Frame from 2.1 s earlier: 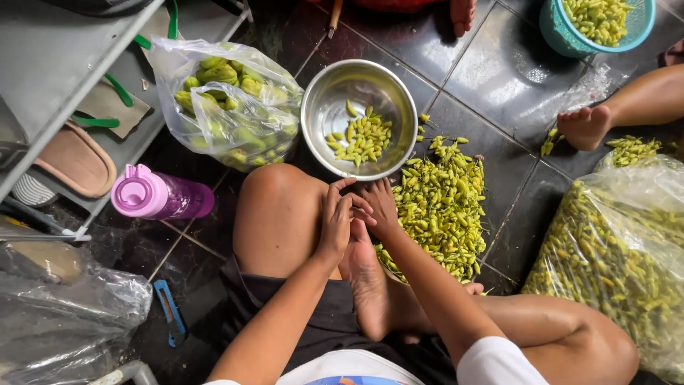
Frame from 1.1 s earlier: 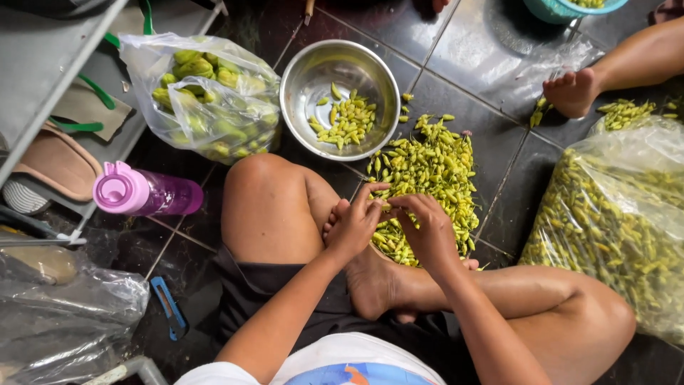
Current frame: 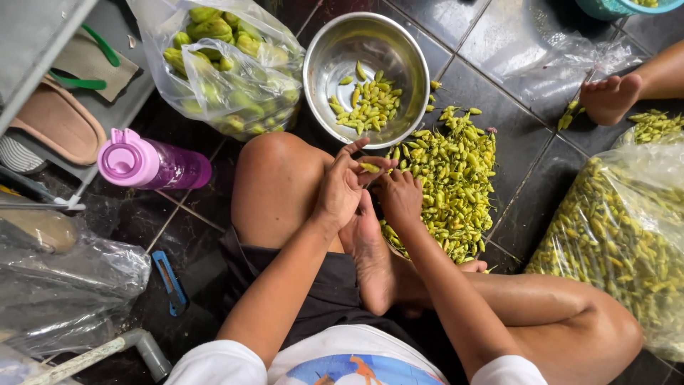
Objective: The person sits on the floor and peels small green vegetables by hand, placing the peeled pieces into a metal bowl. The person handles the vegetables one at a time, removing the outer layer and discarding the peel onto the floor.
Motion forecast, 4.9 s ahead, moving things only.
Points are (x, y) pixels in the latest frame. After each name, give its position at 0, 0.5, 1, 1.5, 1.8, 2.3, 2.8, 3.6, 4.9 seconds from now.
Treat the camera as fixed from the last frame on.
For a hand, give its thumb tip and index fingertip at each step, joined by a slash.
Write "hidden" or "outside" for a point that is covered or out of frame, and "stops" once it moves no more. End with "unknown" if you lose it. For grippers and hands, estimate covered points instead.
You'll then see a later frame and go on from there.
small green chili: (369, 167) (389, 185) (403, 196) (393, 168) (377, 140) hidden hidden hidden hidden
small green chili: hidden hidden hidden hidden hidden (388, 184) (355, 170) (355, 169) (345, 166)
left hand: (360, 161)/(367, 139) (382, 177)/(399, 160) (409, 184)/(411, 180) (392, 158)/(400, 151) (368, 134)/(374, 117) (350, 131)/(381, 111) (359, 128)/(391, 123) (344, 127)/(376, 111) (327, 125)/(363, 105)
right hand: (376, 192)/(383, 182) (426, 169)/(429, 166) (404, 177)/(408, 176) (419, 169)/(418, 163) (389, 195)/(397, 191) (391, 194)/(396, 190) (356, 181)/(364, 184) (400, 176)/(401, 174) (349, 175)/(350, 172)

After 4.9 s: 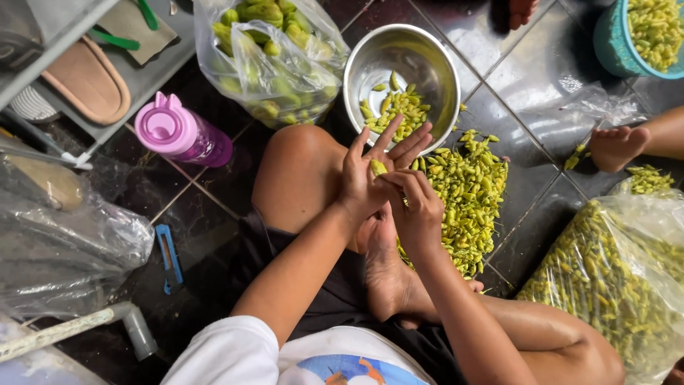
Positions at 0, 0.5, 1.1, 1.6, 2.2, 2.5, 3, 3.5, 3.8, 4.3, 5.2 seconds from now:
small green chili: (375, 169) (376, 176) (372, 175) (374, 173) (371, 174) (371, 174) (369, 178) (372, 170) (384, 154) hidden hidden
small green chili: (381, 167) (382, 172) (381, 172) (383, 171) (376, 172) (377, 172) (376, 174) (378, 169) (396, 144) hidden hidden
left hand: (367, 126)/(403, 113) (370, 130)/(402, 116) (363, 128)/(393, 115) (366, 127)/(397, 113) (367, 126)/(394, 113) (372, 130)/(397, 114) (372, 129)/(403, 117) (367, 130)/(377, 129) (357, 113)/(362, 126) (367, 115)/(373, 109) (368, 119)/(378, 110)
right hand: (383, 179)/(385, 176) (374, 191)/(379, 191) (437, 170)/(431, 164) (456, 172)/(460, 172) (404, 186)/(391, 182) (382, 190)/(371, 186) (394, 200)/(391, 189) (434, 171)/(435, 161) (432, 170)/(435, 161) (448, 178)/(451, 172) (382, 182)/(386, 182)

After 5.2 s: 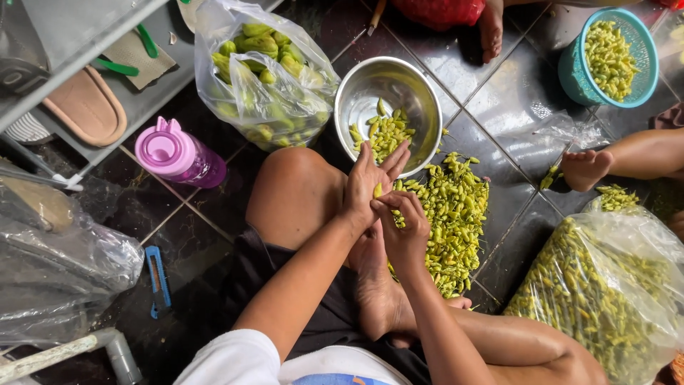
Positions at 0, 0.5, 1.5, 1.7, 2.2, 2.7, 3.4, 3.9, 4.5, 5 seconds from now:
left hand: (361, 142)/(370, 133) (363, 142)/(370, 134) (373, 148)/(372, 124) (373, 150)/(373, 127) (375, 154)/(380, 135) (366, 147)/(384, 131) (364, 152)/(342, 123) (372, 158)/(355, 136) (385, 170)/(380, 152) (391, 189)/(404, 179)
right hand: (375, 201)/(380, 200) (386, 202)/(396, 184) (393, 197)/(399, 191) (413, 200)/(420, 196) (398, 195)/(401, 193) (396, 220)/(395, 212) (457, 131)/(460, 119) (435, 139)/(438, 129) (406, 225)/(402, 219) (431, 240)/(437, 219)

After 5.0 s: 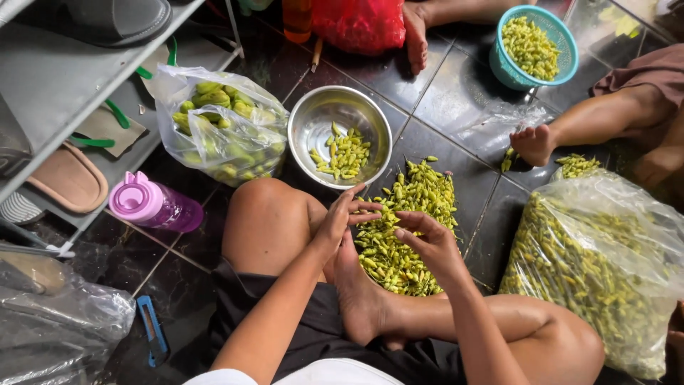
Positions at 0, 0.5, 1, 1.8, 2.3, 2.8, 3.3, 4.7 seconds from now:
small green chili: hidden hidden hidden hidden (414, 168) (382, 184) (336, 208) hidden
left hand: (350, 195)/(362, 185) (351, 194)/(368, 186) (337, 186)/(362, 175) (322, 177)/(337, 164) (320, 179)/(315, 161) (326, 177)/(326, 159) (321, 176)/(329, 166) (320, 174)/(337, 170)
right hand: (393, 232)/(395, 213) (349, 224)/(351, 216) (344, 225)/(342, 224) (335, 206)/(337, 205) (407, 177)/(407, 161) (397, 182)/(400, 175) (346, 212)/(341, 208) (337, 225)/(336, 211)

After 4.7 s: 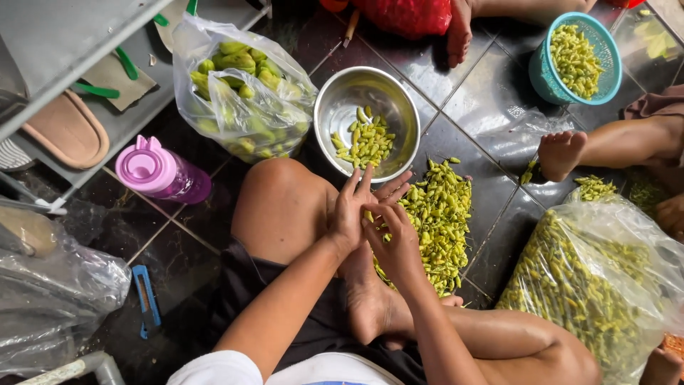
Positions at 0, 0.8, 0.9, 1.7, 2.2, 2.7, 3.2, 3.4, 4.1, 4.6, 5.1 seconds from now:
left hand: (353, 165)/(366, 161) (350, 167)/(356, 150) (349, 167)/(356, 150) (362, 170)/(375, 156) (359, 170)/(377, 158) (363, 175)/(376, 166) (359, 170)/(378, 163) (351, 165)/(377, 159) (345, 160)/(367, 156) (347, 160)/(357, 148) (344, 164)/(352, 143)
right hand: (364, 222)/(364, 206) (427, 232)/(431, 225) (418, 235)/(427, 223) (378, 214)/(376, 207) (367, 221)/(366, 219) (365, 231)/(365, 227) (397, 231)/(392, 216) (433, 231)/(459, 204) (384, 221)/(375, 200) (400, 232)/(401, 223) (482, 198)/(514, 158)

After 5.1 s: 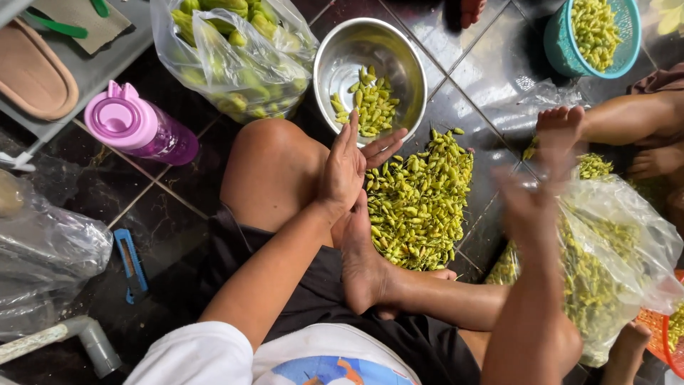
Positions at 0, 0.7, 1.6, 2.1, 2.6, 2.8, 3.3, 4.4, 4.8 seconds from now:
small green chili: hidden hidden (364, 169) (358, 177) (363, 179) (364, 179) (366, 187) hidden hidden
left hand: (349, 126)/(358, 104) (356, 123)/(366, 104) (346, 120)/(356, 104) (349, 123)/(362, 109) (351, 124)/(371, 114) (346, 123)/(369, 115) (348, 126)/(364, 121) (343, 127)/(341, 106) (352, 127)/(361, 107)
right hand: (497, 169)/(539, 127) (408, 214)/(412, 207) (372, 177)/(375, 180) (357, 193)/(371, 199) (367, 206)/(363, 203) (395, 211)/(385, 203) (358, 194)/(360, 178) (413, 186)/(418, 182) (402, 191)/(394, 175)

